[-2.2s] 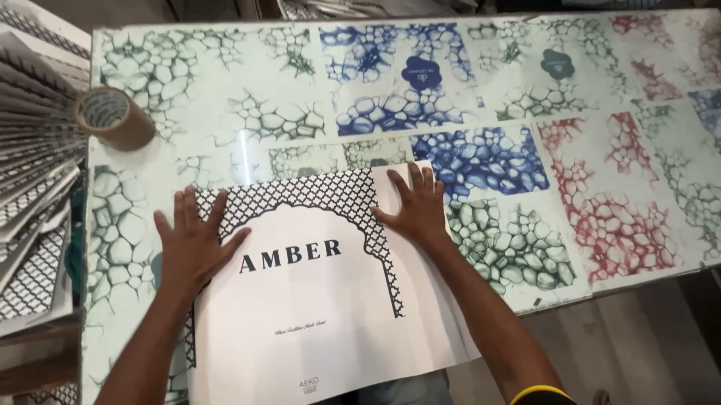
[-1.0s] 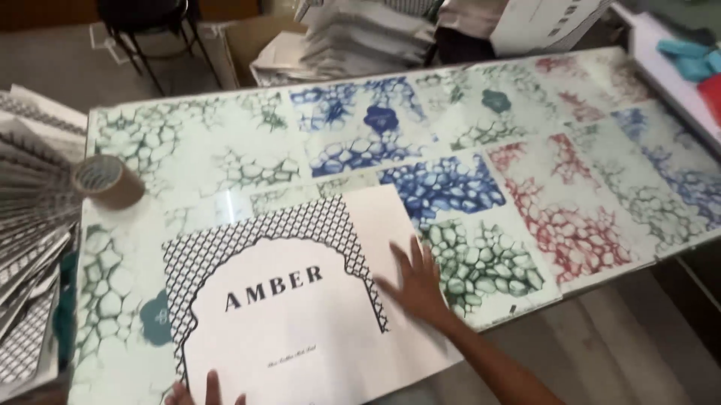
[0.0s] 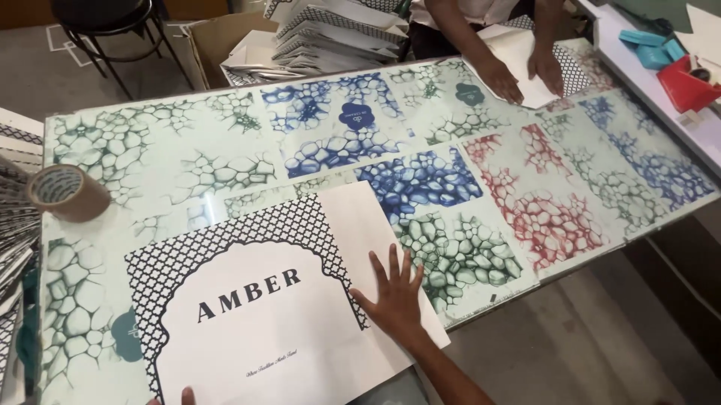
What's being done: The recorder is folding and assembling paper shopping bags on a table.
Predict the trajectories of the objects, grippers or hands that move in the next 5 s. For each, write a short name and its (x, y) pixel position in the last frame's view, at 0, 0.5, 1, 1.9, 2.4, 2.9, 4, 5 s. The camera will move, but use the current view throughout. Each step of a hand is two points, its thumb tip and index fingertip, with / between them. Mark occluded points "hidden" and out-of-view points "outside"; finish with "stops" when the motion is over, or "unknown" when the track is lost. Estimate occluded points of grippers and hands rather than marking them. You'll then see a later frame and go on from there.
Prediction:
white AMBER paper bag with black lattice print: (276, 309) (278, 305) (279, 300) (282, 299) (283, 303) (284, 310) (283, 310) (293, 302)
right hand: (353, 292)/(375, 251) (352, 290)/(374, 250) (350, 291)/(375, 249) (353, 294)/(373, 251) (353, 291)/(373, 249) (356, 293)/(375, 252) (373, 278)/(382, 261) (314, 244)/(324, 205)

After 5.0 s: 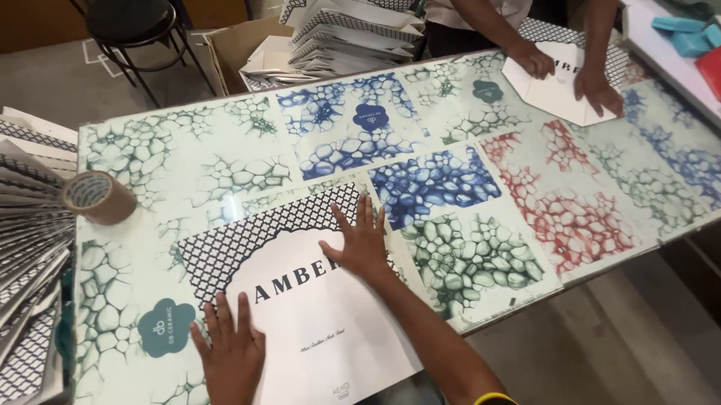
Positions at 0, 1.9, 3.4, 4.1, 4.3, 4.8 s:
white AMBER paper bag with black lattice print: (304, 301) (308, 310) (305, 319) (309, 296) (309, 301) (294, 317)
left hand: (249, 326)/(238, 293) (310, 358)/(284, 324) outside/(249, 402) (293, 368)/(261, 341) (273, 355)/(245, 334) (320, 371)/(283, 345)
right hand: (325, 244)/(334, 204) (323, 252)/(330, 210) (318, 256)/(317, 224) (387, 350)/(403, 303) (373, 379)/(391, 330) (304, 324)/(302, 287)

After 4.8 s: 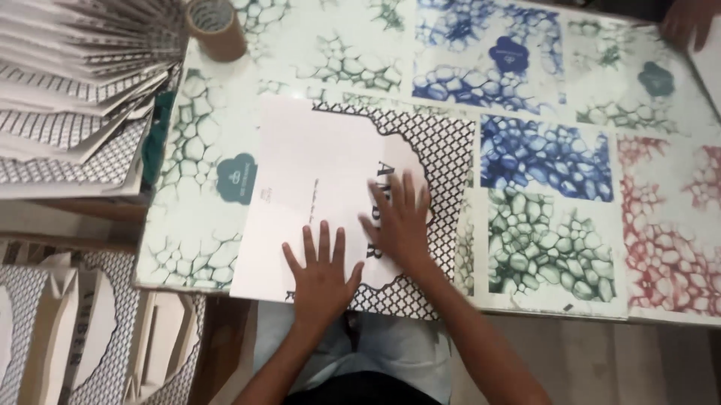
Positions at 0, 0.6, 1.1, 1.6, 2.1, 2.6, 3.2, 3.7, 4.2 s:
white AMBER paper bag with black lattice print: (355, 208) (343, 236) (358, 178) (360, 201) (352, 205) (351, 203) (352, 212) (356, 205) (352, 204)
left hand: (361, 264)/(337, 228) (283, 329)/(314, 299) (266, 270)/(189, 205) (280, 247)/(266, 223) (364, 285)/(349, 250) (278, 220)/(231, 190) (278, 138)/(296, 138) (338, 130)/(346, 128) (328, 180)/(335, 186)
right hand: (360, 218)/(373, 183) (328, 290)/(330, 231) (518, 210)/(542, 174) (355, 183)/(367, 145) (340, 189)/(354, 146) (338, 209)/(355, 146) (347, 174)/(354, 134) (349, 211)/(356, 143) (335, 232)/(345, 187)

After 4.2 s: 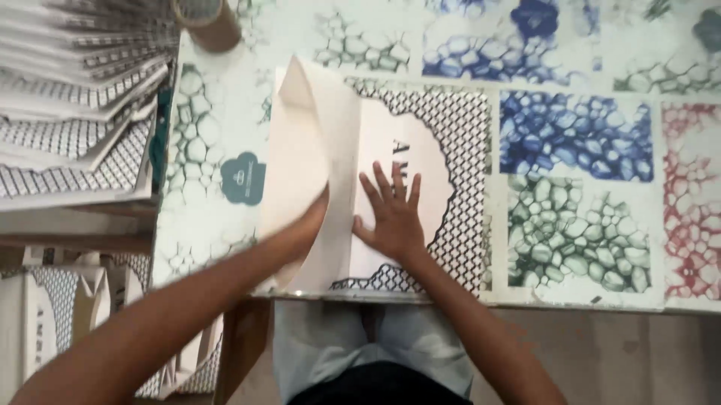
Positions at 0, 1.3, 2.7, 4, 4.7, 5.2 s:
white AMBER paper bag with black lattice print: (372, 191) (363, 272) (380, 271) (380, 256) (389, 247) (396, 247)
left hand: (346, 167)/(354, 172) (330, 191)/(337, 171) (346, 129)/(356, 157) (374, 189)/(382, 148) (388, 186)/(417, 156) (391, 179)/(412, 144)
right hand: (354, 221)/(364, 173) (401, 154)/(377, 153) (395, 166)/(397, 156) (420, 152)/(429, 151) (421, 150)/(430, 140) (419, 150)/(421, 144)

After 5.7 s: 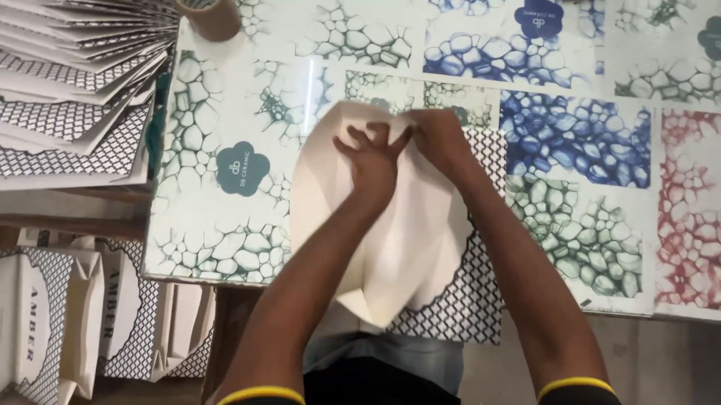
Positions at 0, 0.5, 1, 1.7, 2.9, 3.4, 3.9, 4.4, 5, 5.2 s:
white AMBER paper bag with black lattice print: (397, 225) (376, 178) (394, 171) (396, 170) (400, 178) (389, 173) (376, 175) (373, 176) (387, 177) (391, 177)
left hand: (381, 166)/(407, 128) (343, 284)/(352, 228) (344, 259)/(347, 256) (336, 275)/(353, 246) (315, 287)/(315, 271) (317, 298)/(319, 287) (304, 289)/(304, 289) (310, 291)/(310, 296) (329, 287)/(335, 260) (325, 287)/(334, 259)
right hand: (415, 136)/(405, 119) (424, 122)/(416, 118) (356, 284)/(371, 244) (368, 263)/(373, 245) (369, 290)/(369, 278) (369, 281)/(375, 281) (379, 284)/(381, 288) (380, 276)/(380, 277) (382, 280)/(361, 260) (380, 280)/(375, 272)

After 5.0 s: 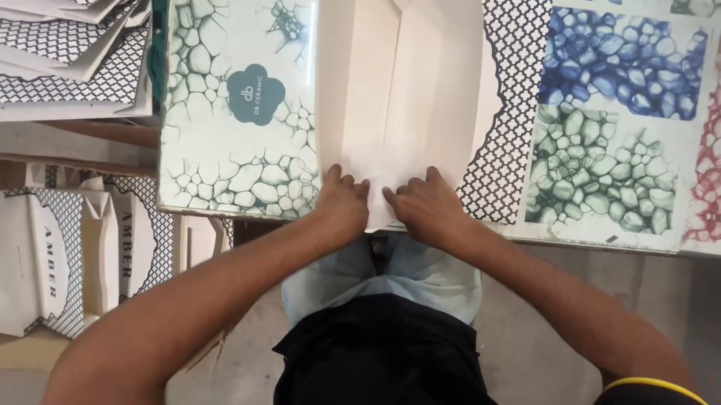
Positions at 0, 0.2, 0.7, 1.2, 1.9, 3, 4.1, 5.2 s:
white AMBER paper bag with black lattice print: (422, 101) (427, 102) (417, 94) (433, 103) (432, 100) (430, 104) (406, 174) (405, 182)
left hand: (354, 218)/(361, 193) (350, 219)/(359, 192) (346, 197)/(348, 152) (368, 189)/(375, 150) (334, 200)/(353, 165) (389, 146)/(355, 104) (359, 68)/(389, 55) (378, 118)/(380, 66)
right hand: (412, 211)/(390, 191) (410, 211)/(405, 204) (403, 209)/(407, 178) (403, 166)/(404, 140) (387, 183)/(385, 147) (370, 216)/(388, 155) (430, 65)/(414, 48) (404, 131)/(407, 65)

